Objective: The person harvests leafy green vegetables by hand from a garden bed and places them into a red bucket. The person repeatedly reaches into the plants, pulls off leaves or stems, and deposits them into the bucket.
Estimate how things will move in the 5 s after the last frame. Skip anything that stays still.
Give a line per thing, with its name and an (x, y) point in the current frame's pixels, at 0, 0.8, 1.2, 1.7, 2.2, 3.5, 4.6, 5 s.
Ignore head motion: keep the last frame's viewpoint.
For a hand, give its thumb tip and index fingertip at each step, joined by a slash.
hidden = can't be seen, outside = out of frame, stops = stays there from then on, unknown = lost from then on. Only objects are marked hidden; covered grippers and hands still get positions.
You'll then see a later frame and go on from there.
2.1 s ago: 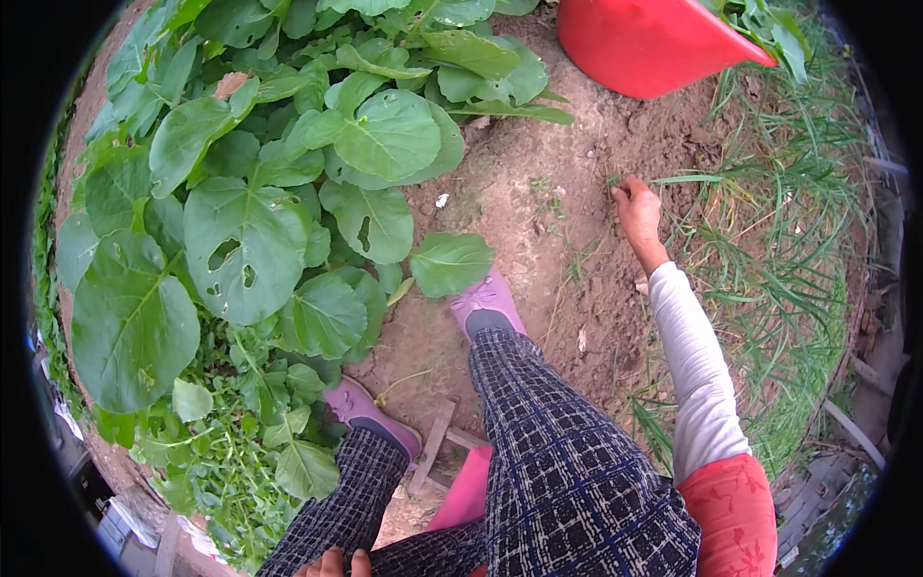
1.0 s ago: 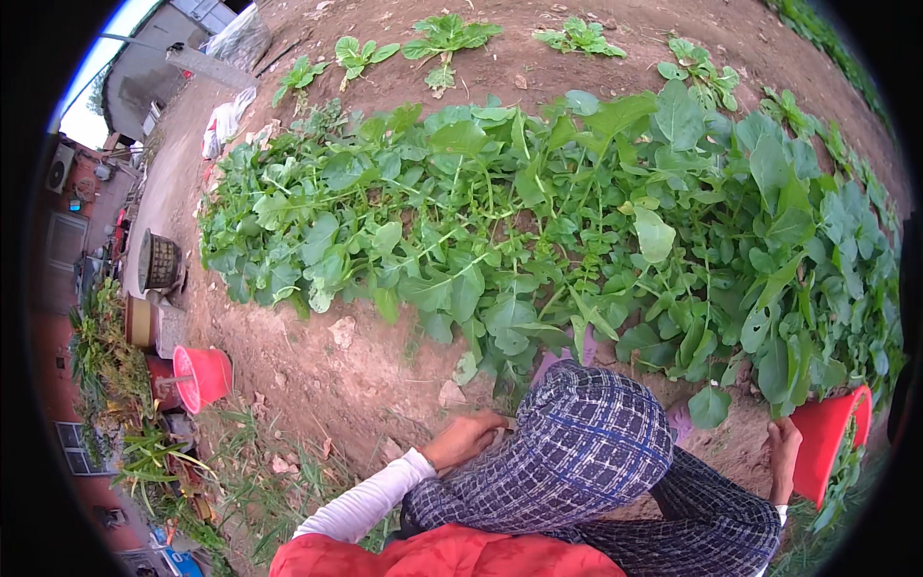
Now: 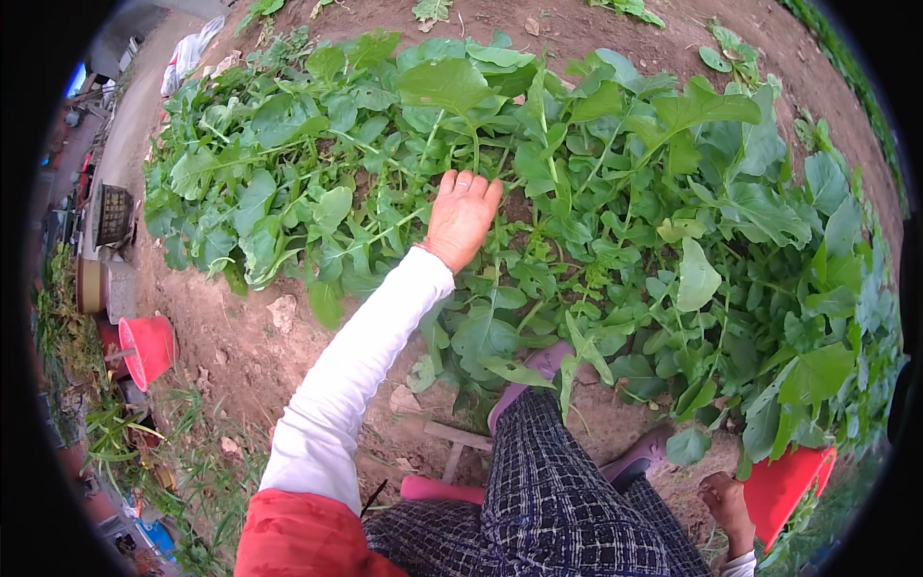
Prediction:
leafy green stem: hidden hidden hidden (522, 106) (475, 20) outside (821, 519) (800, 492)
left hand: (480, 209)/(493, 186) (446, 89)/(457, 89) (511, 53)/(513, 50) (514, 64)/(524, 63) outside outside outside outside/(705, 563)
right hand: (701, 499)/(704, 488) (698, 489)/(700, 478) (698, 487)/(701, 476) (692, 488)/(695, 475) (697, 477)/(701, 465) outside (815, 536)/(820, 535) (794, 509)/(806, 503)

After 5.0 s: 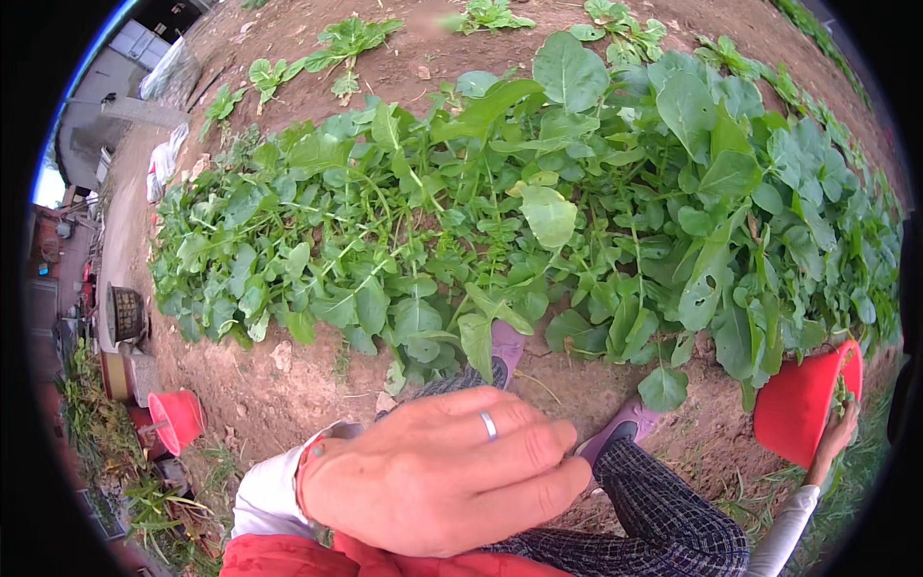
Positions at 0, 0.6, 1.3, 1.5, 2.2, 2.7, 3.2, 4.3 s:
left hand: (537, 480)/(564, 453) (407, 241)/(414, 231) (433, 233)/(440, 230) (434, 218)/(441, 210) (470, 282)/(488, 271) (474, 215)/(503, 198) (506, 240)/(531, 231) (462, 224)/(491, 214)
right hand: (841, 416)/(852, 404) (749, 405)/(749, 397) (704, 422)/(702, 409) (697, 432)/(696, 420) (666, 386)/(667, 375) (634, 313)/(629, 298) (577, 265)/(567, 248) (541, 246)/(535, 231)

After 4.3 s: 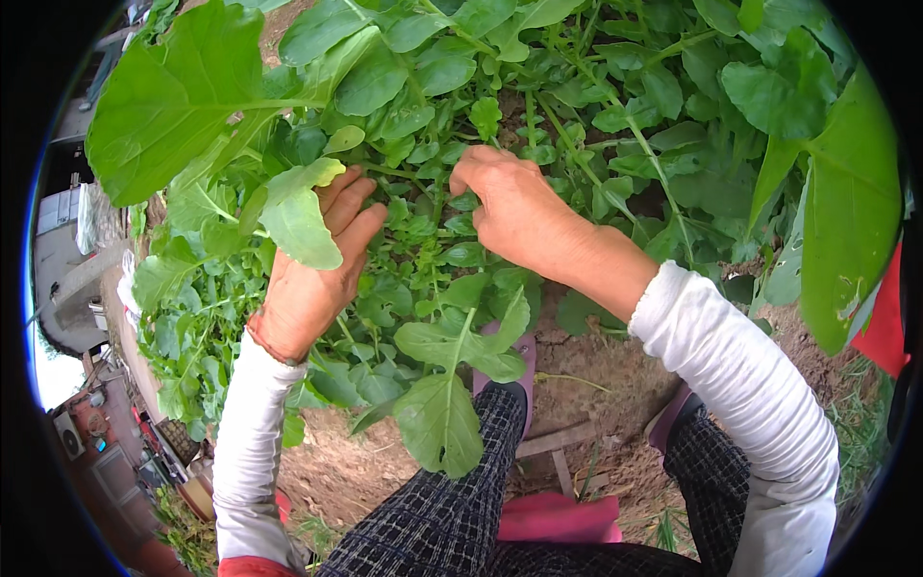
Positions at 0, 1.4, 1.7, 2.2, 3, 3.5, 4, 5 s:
left hand: (349, 243)/(377, 209) (373, 201)/(406, 148) (367, 202)/(408, 148) (471, 207)/(522, 166) (456, 152)/(456, 143) (454, 144)/(450, 134) stops
right hand: (484, 213)/(465, 193) (522, 157)/(528, 150) (528, 177)/(523, 161) (497, 191)/(495, 191) (501, 191)/(497, 189) (494, 189)/(490, 188) (502, 193)/(498, 185) (500, 196)/(497, 185)

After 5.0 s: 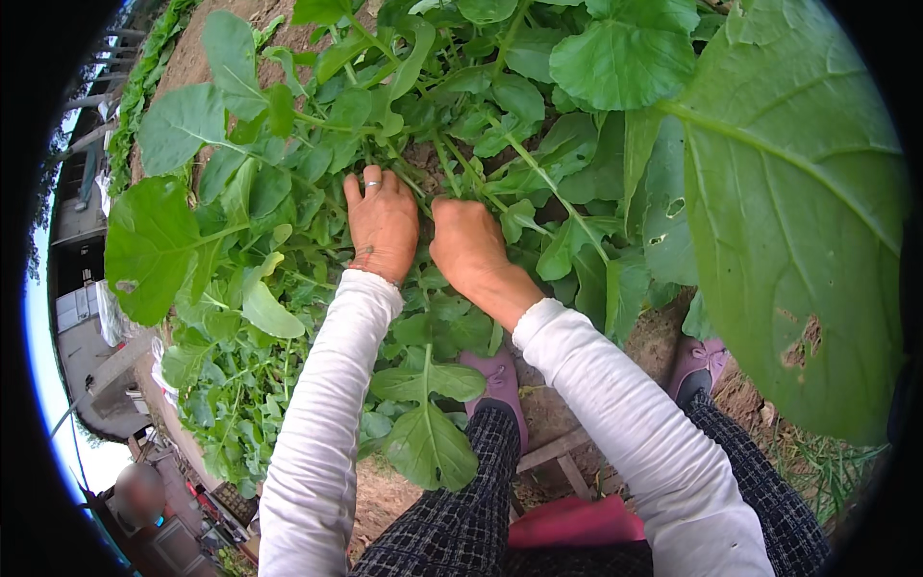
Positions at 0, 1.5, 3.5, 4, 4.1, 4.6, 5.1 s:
left hand: (397, 197)/(395, 187) (398, 204)/(400, 199) (414, 207)/(414, 197) (413, 209)/(415, 199) (411, 208)/(413, 197) (427, 220)/(444, 197) (417, 233)/(438, 213)
right hand: (445, 232)/(441, 222) (441, 232)/(439, 229) (475, 252)/(481, 251) (463, 252)/(475, 249) stops

